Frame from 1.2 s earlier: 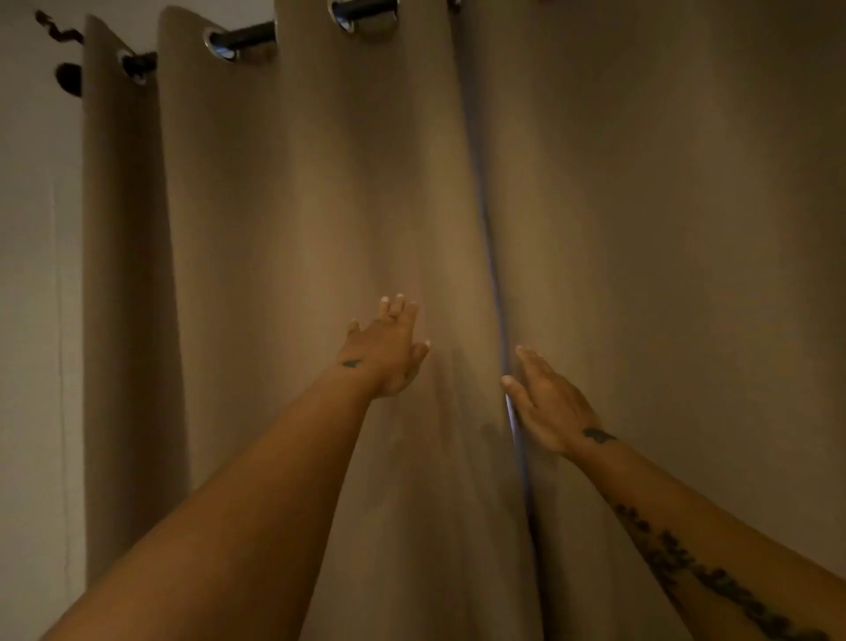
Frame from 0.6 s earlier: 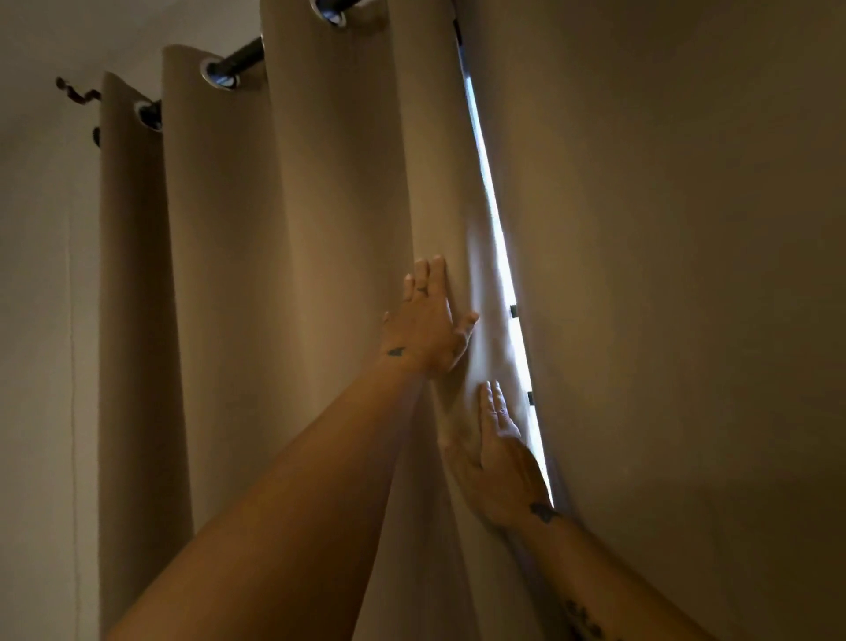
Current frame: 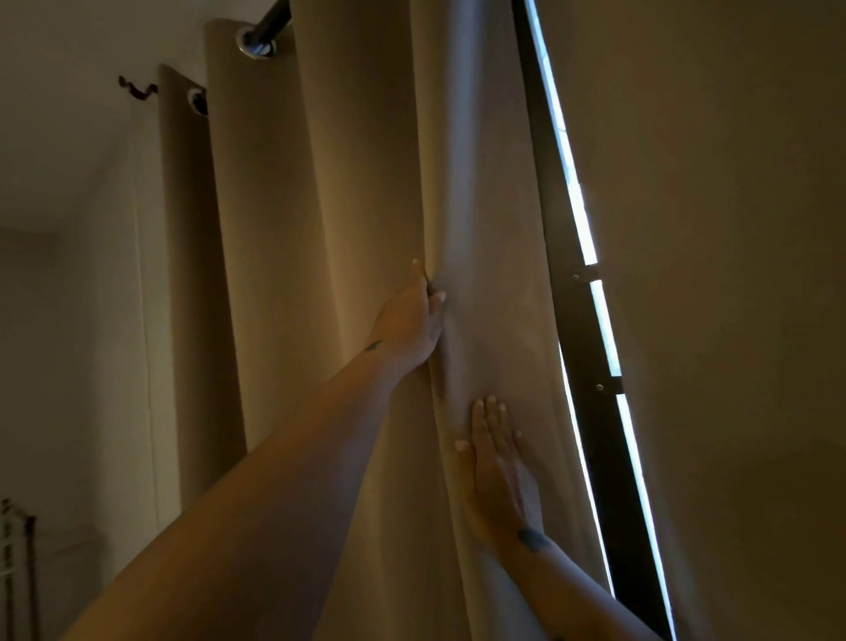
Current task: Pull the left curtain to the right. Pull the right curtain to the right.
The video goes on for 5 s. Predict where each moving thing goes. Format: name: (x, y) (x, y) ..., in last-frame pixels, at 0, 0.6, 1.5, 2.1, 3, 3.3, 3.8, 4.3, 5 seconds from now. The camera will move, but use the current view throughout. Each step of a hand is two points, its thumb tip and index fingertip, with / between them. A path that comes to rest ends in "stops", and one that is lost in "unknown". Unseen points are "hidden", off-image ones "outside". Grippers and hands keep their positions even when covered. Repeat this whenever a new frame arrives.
tan grommet curtain panel: (370, 330) (393, 296) (297, 351) (223, 365) (217, 383) (243, 413) (243, 413) hidden hidden
tan grommet curtain panel: (734, 317) (734, 317) (734, 317) (734, 317) (734, 317) (734, 317) (734, 317) outside outside
left hand: (441, 290)/(413, 254) (501, 267)/(509, 208) (347, 334)/(354, 290) (229, 358)/(235, 325) (224, 367)/(229, 335) (281, 384)/(280, 352) (436, 396)/(432, 353) (698, 529)/(663, 442) (747, 620)/(822, 516)
right hand: (454, 436)/(486, 393) (491, 434)/(507, 403) (325, 441)/(336, 421) (209, 455)/(213, 442) (205, 463)/(222, 432) (329, 456)/(352, 422) (509, 378)/(547, 331) (650, 320)/(655, 256) (729, 337)/(730, 253)

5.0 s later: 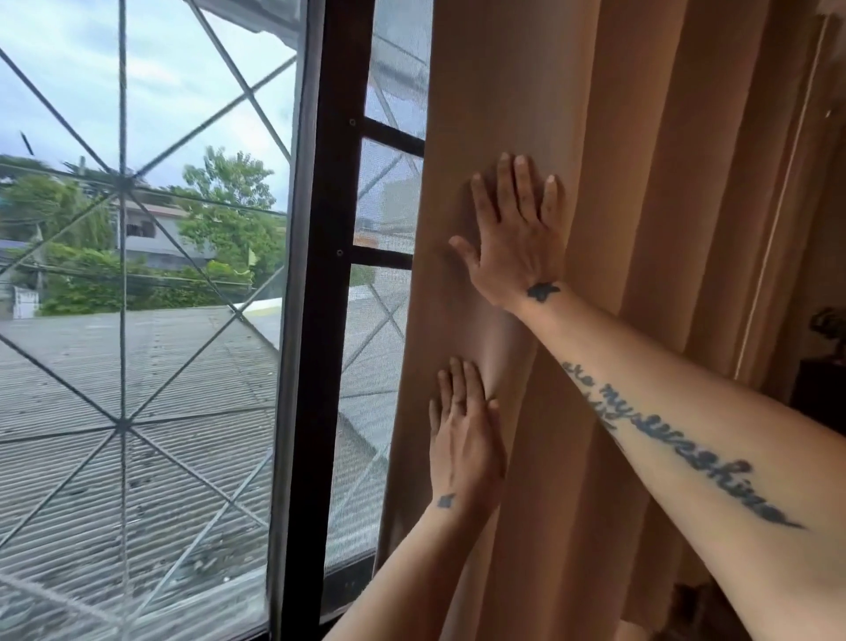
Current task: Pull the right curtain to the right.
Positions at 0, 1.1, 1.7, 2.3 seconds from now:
tan grommet curtain panel: (595, 304) (662, 299) (700, 303) (711, 318)
left hand: (492, 409)/(460, 354) (632, 385)/(625, 377) (681, 375)/(679, 344) (651, 384)/(634, 359)
right hand: (455, 232)/(481, 170) (605, 266)/(625, 228) (660, 284)/(682, 254) (656, 308)/(680, 280)

